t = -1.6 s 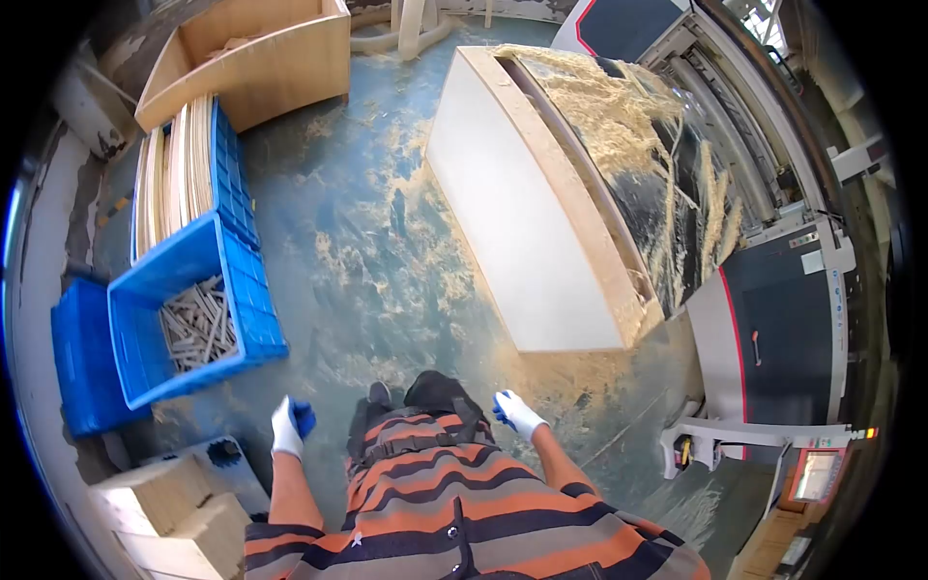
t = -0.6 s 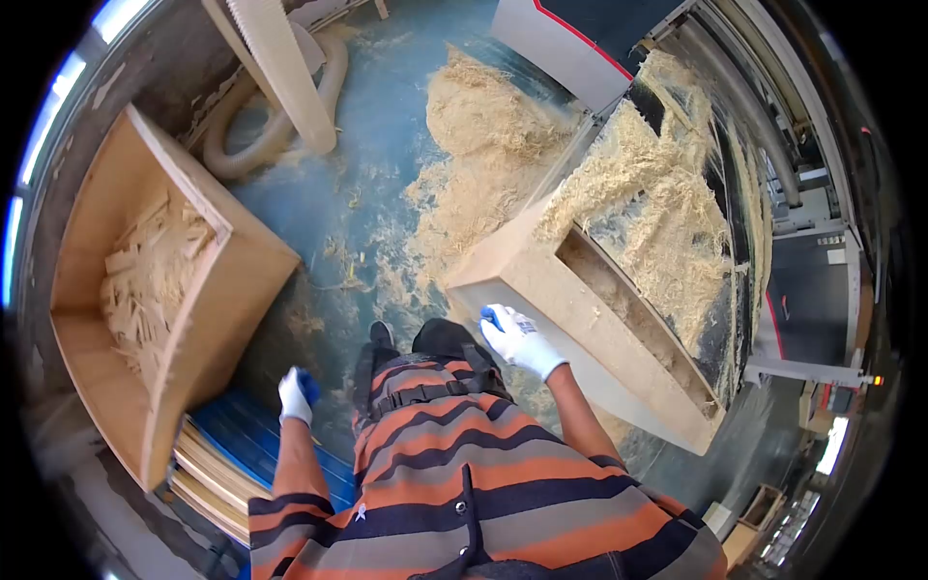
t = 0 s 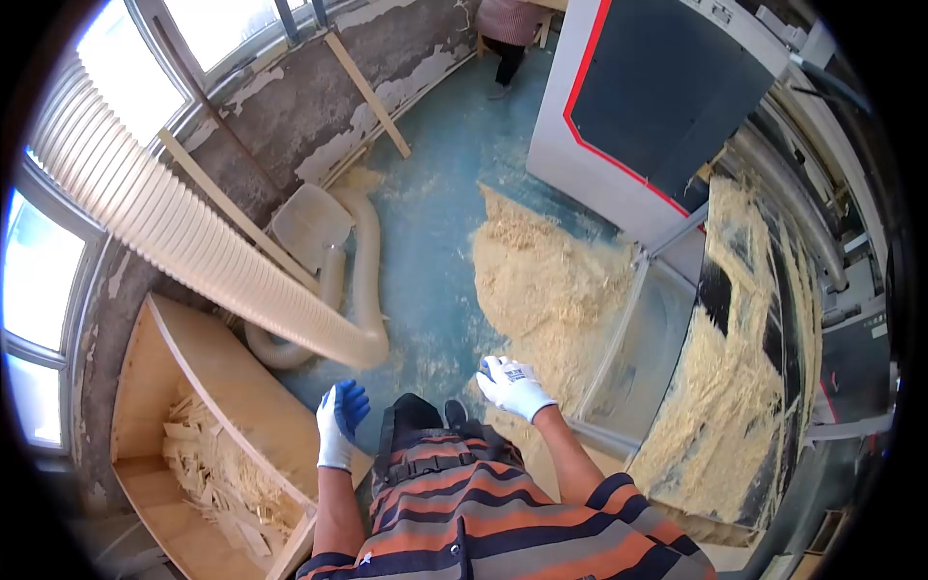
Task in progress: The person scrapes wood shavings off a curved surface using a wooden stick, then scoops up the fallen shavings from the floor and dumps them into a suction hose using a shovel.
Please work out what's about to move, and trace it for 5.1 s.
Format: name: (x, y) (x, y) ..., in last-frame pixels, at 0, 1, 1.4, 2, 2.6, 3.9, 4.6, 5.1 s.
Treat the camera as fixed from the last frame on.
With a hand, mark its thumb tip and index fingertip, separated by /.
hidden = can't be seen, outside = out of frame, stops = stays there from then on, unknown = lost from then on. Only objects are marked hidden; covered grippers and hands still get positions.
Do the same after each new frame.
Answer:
long flat wooden stick: (368, 94) (368, 94) (368, 94) (368, 94) (368, 94) hidden (399, 117) (397, 120)
left hand: (336, 383)/(350, 381) (304, 187)/(315, 192) (300, 193)/(312, 196) (324, 86)/(332, 90) (345, 53)/(347, 59) (382, 54)/(385, 55) (355, 83)/(357, 83) (381, 74)/(384, 74)
right hand: (480, 378)/(492, 369) (382, 109)/(390, 114) (360, 71)/(367, 73) (399, 62)/(409, 68) (415, 56)/(425, 60) (371, 29)/(380, 25) (373, 31)/(379, 33) (378, 31)/(382, 38)

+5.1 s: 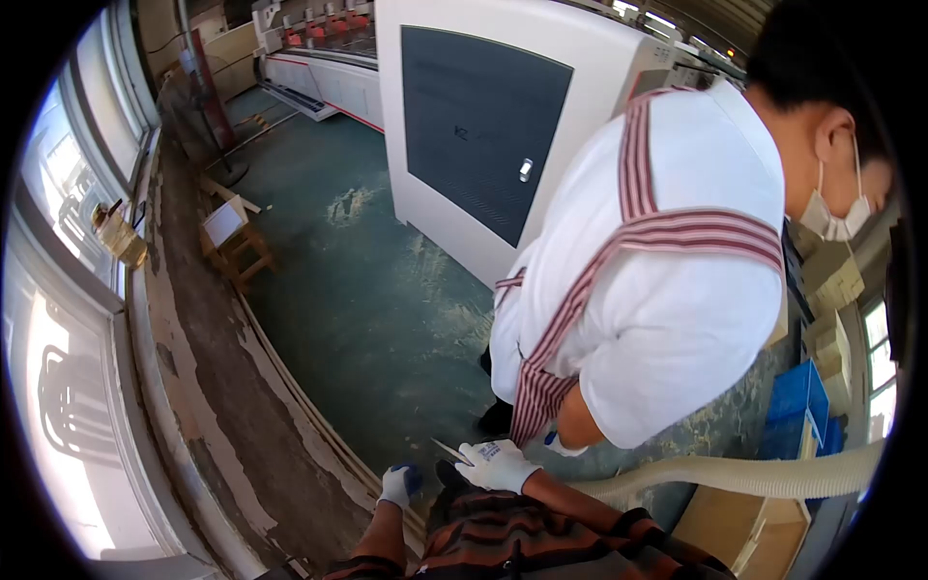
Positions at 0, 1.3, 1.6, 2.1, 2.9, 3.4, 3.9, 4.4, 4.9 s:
long flat wooden stick: (451, 452) hidden (529, 406) (581, 373) (661, 294) (717, 260) (763, 291) (781, 310) (782, 287)
left hand: (409, 466)/(410, 462) (531, 397)/(543, 421) (562, 378)/(577, 402) (626, 332)/(619, 349) (713, 293)/(706, 292) (758, 272)/(754, 272) (790, 294)/(788, 296) (805, 303)/(800, 302) (806, 303)/(799, 295)
right hand: (458, 465)/(471, 458) (594, 422)/(600, 418) (610, 411)/(611, 394) (688, 363)/(689, 365) (699, 365)/(708, 357) (729, 338)/(731, 339) (776, 355)/(777, 360) (810, 357)/(809, 360) (817, 337)/(816, 333)

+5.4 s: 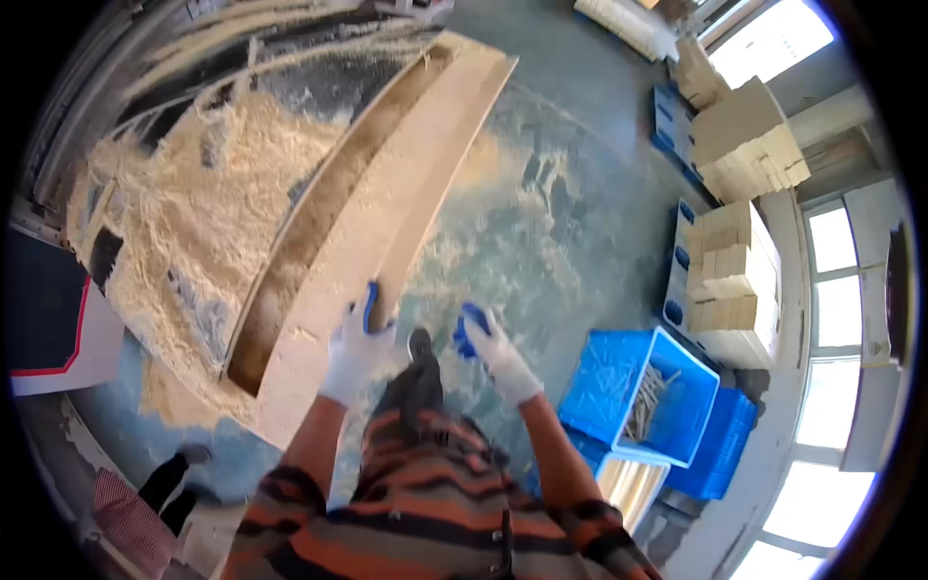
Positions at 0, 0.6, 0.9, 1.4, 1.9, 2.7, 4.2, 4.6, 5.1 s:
long flat wooden stick: (425, 200) (457, 121) (446, 101) (409, 101) (408, 98) (392, 76) (305, 107) (333, 84) (317, 70)
left hand: (393, 326)/(368, 285) (421, 205)/(407, 177) (411, 169)/(393, 162) (369, 199)/(354, 192) (350, 191)/(343, 180) (330, 173)/(324, 164) (266, 170)/(263, 171) (303, 141)/(295, 137) (303, 115)/(289, 114)
right hand: (467, 322)/(465, 309) (458, 119)/(457, 125) (451, 106)/(454, 114) (407, 80)/(412, 86) (419, 73)/(420, 77) (399, 60)/(405, 69) (334, 59)/(339, 72) (344, 54)/(363, 60) (316, 68)/(328, 74)

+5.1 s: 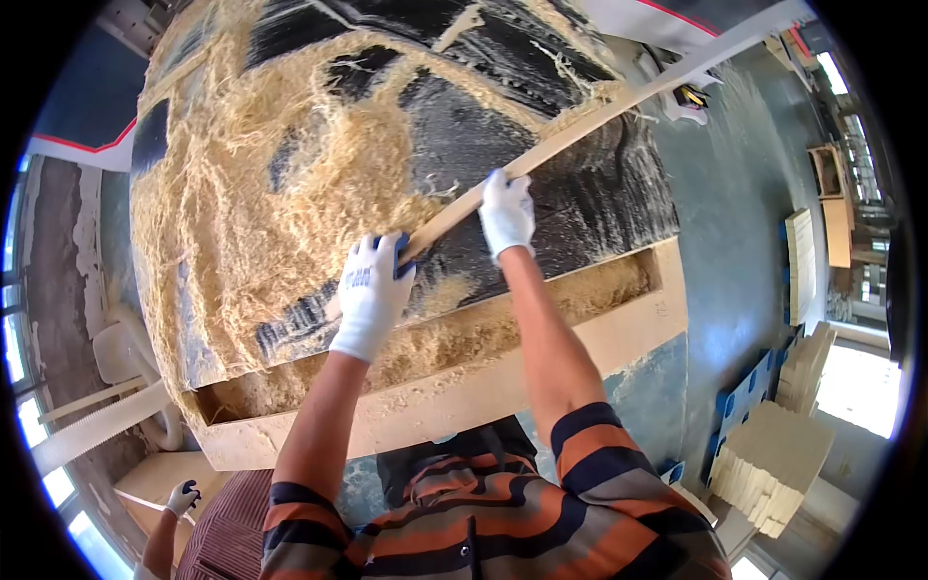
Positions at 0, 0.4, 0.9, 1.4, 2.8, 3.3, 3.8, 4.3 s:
long flat wooden stick: (493, 184) (413, 204) (240, 250) (148, 306) (164, 435) (295, 331) (437, 178) (453, 52)
left hand: (409, 265)/(395, 241) (343, 329)/(332, 310) (256, 380)/(245, 368) (168, 400)/(160, 395) (256, 528)/(239, 528) (260, 470)/(252, 462) (345, 321)/(337, 308) (402, 163)/(392, 150)
right hand: (496, 172)/(510, 181) (443, 153)/(461, 164) (239, 208)/(265, 199) (142, 273)/(168, 244) (137, 397)/(148, 388) (298, 297)/(316, 299) (404, 202)/(451, 184) (447, 66)/(464, 70)

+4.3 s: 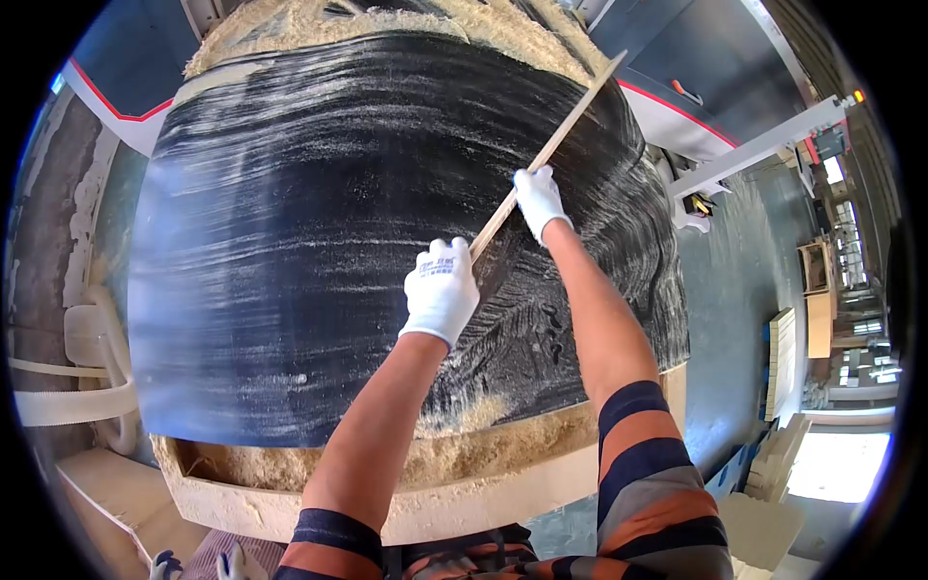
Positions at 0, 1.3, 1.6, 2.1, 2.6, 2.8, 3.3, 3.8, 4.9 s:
long flat wooden stick: (538, 162) (231, 106) (175, 139) (144, 243) (371, 65) (495, 88) (508, 46) (408, 23) (188, 135)
left hand: (465, 273)/(457, 256) (249, 189)/(239, 190) (212, 233)/(201, 235) (214, 366)/(202, 364) (329, 275)/(318, 264) (409, 247)/(402, 237) (471, 131)/(466, 123) (412, 82)/(404, 81) (254, 252)/(242, 251)
right hand: (523, 173)/(533, 177) (238, 111)/(259, 103) (185, 161)/(205, 135) (154, 279)/(164, 255) (313, 215)/(357, 191) (407, 204)/(442, 197) (477, 100)/(497, 99) (407, 57)/(422, 54) (218, 224)/(230, 193)

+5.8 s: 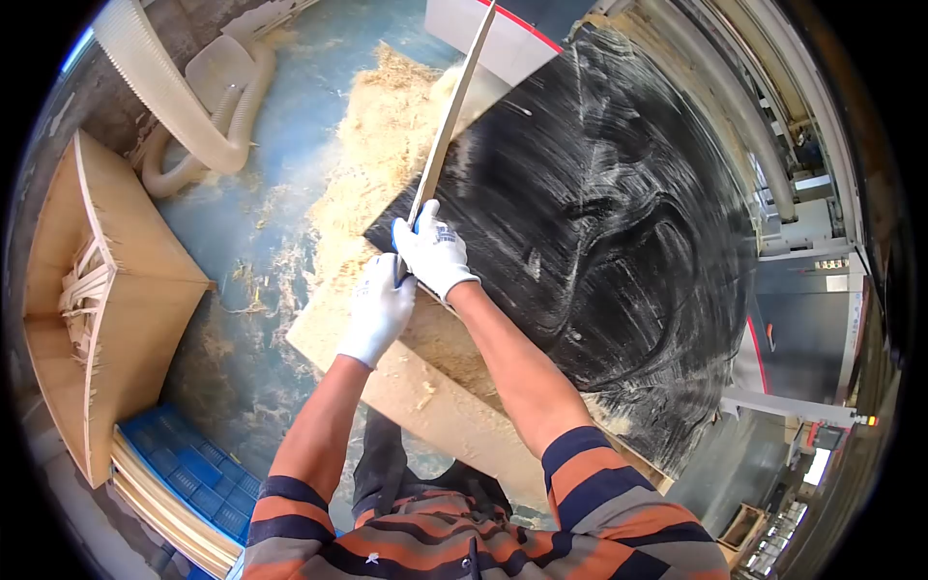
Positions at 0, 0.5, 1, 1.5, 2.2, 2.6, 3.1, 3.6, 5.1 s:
long flat wooden stick: (448, 123) (240, 345) (265, 351) (432, 554) (386, 546) (283, 456) (209, 428) (176, 381) (298, 279)
left hand: (410, 275)/(402, 265) (273, 448)/(268, 436) (273, 545)/(262, 528) (247, 531)/(252, 524) (235, 539)/(239, 530) (171, 491)/(175, 485) (137, 468)/(139, 460) (115, 457)/(117, 449) (159, 355)/(163, 345)
right hand: (402, 220)/(437, 208) (372, 388)/(381, 366) (335, 466)/(356, 396) (488, 542)/(491, 509) (396, 524)/(394, 521) (256, 450)/(272, 447) (191, 419)/(199, 423) (162, 375)/(171, 375) (261, 280)/(282, 295)

